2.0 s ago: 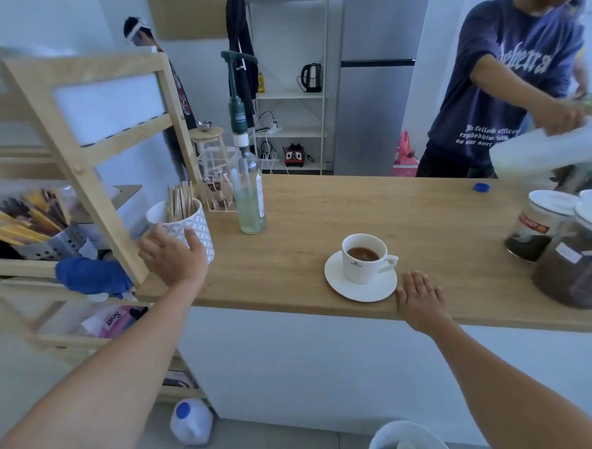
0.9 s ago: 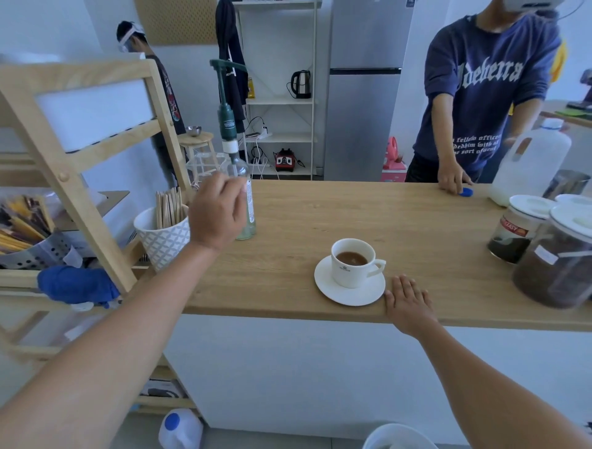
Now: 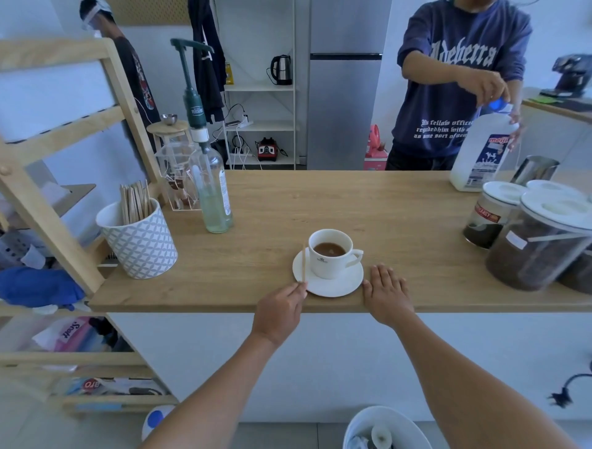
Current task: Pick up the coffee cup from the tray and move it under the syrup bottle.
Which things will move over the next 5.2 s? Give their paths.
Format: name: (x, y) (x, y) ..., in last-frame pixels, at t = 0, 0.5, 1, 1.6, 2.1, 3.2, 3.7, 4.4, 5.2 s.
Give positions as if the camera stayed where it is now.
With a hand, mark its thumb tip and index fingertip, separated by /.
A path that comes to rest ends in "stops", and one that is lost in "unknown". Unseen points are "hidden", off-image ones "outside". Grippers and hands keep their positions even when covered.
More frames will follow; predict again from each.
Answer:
white coffee cup: (330, 255) (330, 255) (330, 255) (303, 235) (259, 217) (255, 222) (254, 222) (232, 143) (219, 94)
white saucer: (327, 273) (327, 273) (329, 272) (304, 254) (261, 235) (258, 243) (256, 238) stops
wooden stirring stick: (303, 266) (305, 269) (307, 278) (281, 257) (233, 233) (225, 241) (229, 224) stops
left hand: (301, 295)/(305, 285) (306, 281)/(299, 266) (313, 234)/(304, 260) (288, 221)/(280, 241) (244, 204)/(240, 223) (229, 200)/(245, 207) (228, 201)/(249, 208) (192, 102)/(222, 131) (180, 1)/(167, 8)
right hand: (367, 279)/(376, 265) (368, 279)/(375, 266) (356, 246)/(359, 266) (321, 230)/(327, 244) (276, 212)/(281, 226) (277, 206)/(276, 221) (276, 210)/(271, 225) (260, 124)/(250, 143) (247, 76)/(241, 96)

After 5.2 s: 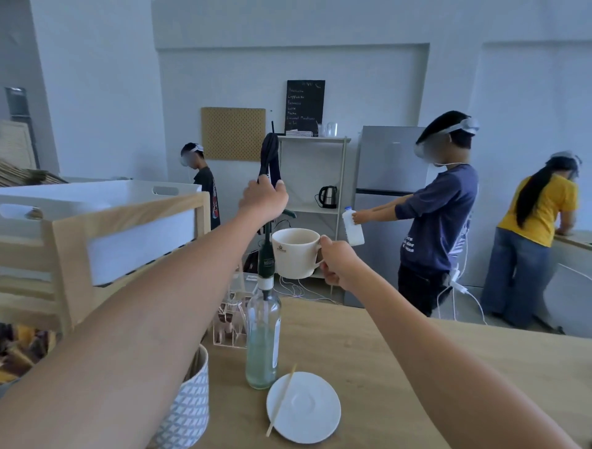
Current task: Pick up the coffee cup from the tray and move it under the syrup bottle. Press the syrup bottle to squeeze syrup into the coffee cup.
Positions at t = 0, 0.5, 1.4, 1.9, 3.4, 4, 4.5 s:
white coffee cup: (295, 253) (295, 244) (293, 251) (293, 247) (311, 346) (307, 387) (306, 391)
left hand: (277, 181)/(263, 181) (295, 190)/(290, 186) (298, 209)/(284, 213) (296, 184)/(289, 209) (269, 310)/(296, 340) (268, 344)/(285, 374) (268, 350)/(285, 378)
right hand: (324, 239)/(316, 256) (323, 232)/(317, 247) (321, 238)/(319, 253) (320, 236)/(320, 250) (338, 340)/(339, 355) (332, 390)/(331, 400) (335, 375)/(329, 393)

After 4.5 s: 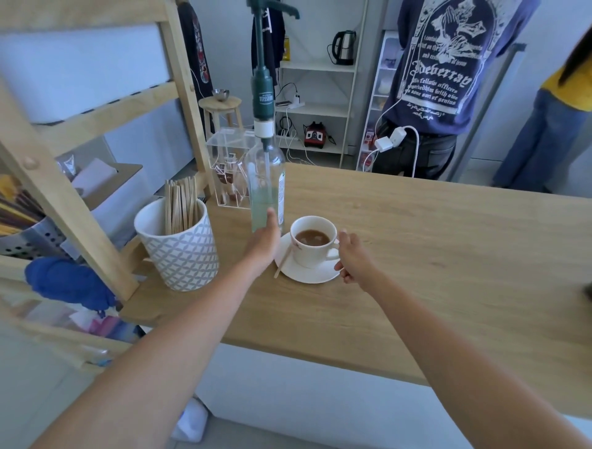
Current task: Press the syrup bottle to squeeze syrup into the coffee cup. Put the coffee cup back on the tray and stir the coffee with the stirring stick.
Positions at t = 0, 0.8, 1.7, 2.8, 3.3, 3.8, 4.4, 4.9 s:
wooden stirring stick: (283, 260) (280, 274) (318, 226) (322, 219) (318, 212) (331, 216) (343, 231) (375, 232)
left hand: (272, 205)/(291, 233) (262, 263)/(256, 245) (261, 263)/(256, 246) (262, 262)/(256, 245) (261, 263)/(256, 246) (261, 263)/(256, 246) (261, 261)/(254, 248) (298, 230)/(288, 210)
right hand: (343, 229)/(335, 245) (288, 292)/(287, 284) (333, 192)/(328, 195) (331, 177)/(331, 187) (330, 179)/(327, 188) (373, 183)/(363, 193) (390, 228)/(382, 229) (436, 242)/(426, 242)

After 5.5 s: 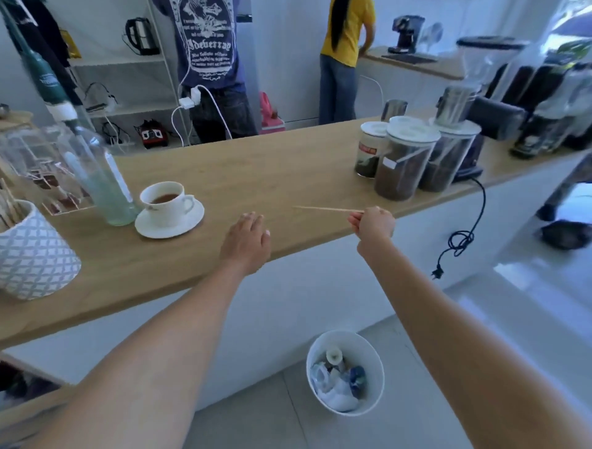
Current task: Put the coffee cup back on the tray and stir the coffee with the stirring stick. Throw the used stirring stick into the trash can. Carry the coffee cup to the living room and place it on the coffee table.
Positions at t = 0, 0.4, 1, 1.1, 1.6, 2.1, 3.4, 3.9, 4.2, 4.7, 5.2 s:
white coffee cup: (165, 204) (165, 204) (165, 204) (165, 204) (165, 204) (165, 204) (165, 204) (171, 204) (195, 198) (304, 194) (521, 251)
white saucer: (169, 218) (169, 218) (169, 218) (169, 218) (169, 218) (169, 218) (169, 218) (175, 220) (197, 213) (302, 210) (510, 268)
wooden stirring stick: (328, 209) (380, 261) (369, 325) hidden hidden hidden hidden hidden hidden hidden hidden
left hand: (264, 230)/(258, 215) (299, 258)/(288, 239) (300, 263)/(287, 239) (299, 262)/(287, 239) (301, 261)/(287, 239) (284, 238)/(269, 218) (142, 180)/(141, 213) (157, 189)/(153, 213) (183, 185)/(178, 204) (295, 183)/(283, 200) (513, 230)/(479, 250)
right hand: (377, 212)/(367, 209) (427, 248)/(419, 254) (380, 304)/(377, 310) (381, 310)/(378, 320) (390, 299)/(386, 309) (345, 236)/(348, 212) (186, 189)/(203, 203) (186, 201)/(198, 211) (212, 197)/(221, 209) (321, 197)/(325, 205) (553, 261)/(546, 276)

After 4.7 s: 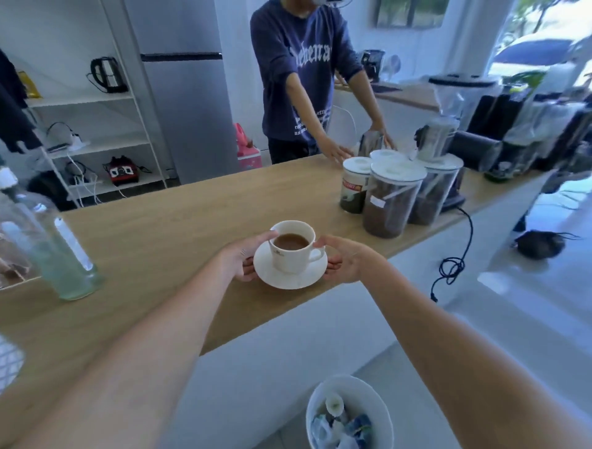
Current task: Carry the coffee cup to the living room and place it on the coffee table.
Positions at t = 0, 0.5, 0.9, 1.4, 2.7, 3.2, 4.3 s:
white coffee cup: (291, 246) (531, 298) outside outside hidden hidden hidden
white saucer: (290, 264) (521, 317) outside outside hidden hidden hidden
left hand: (280, 234)/(267, 253) (521, 276)/(487, 297) outside outside unknown
right hand: (311, 249)/(315, 255) (570, 309)/(563, 323) outside outside unknown

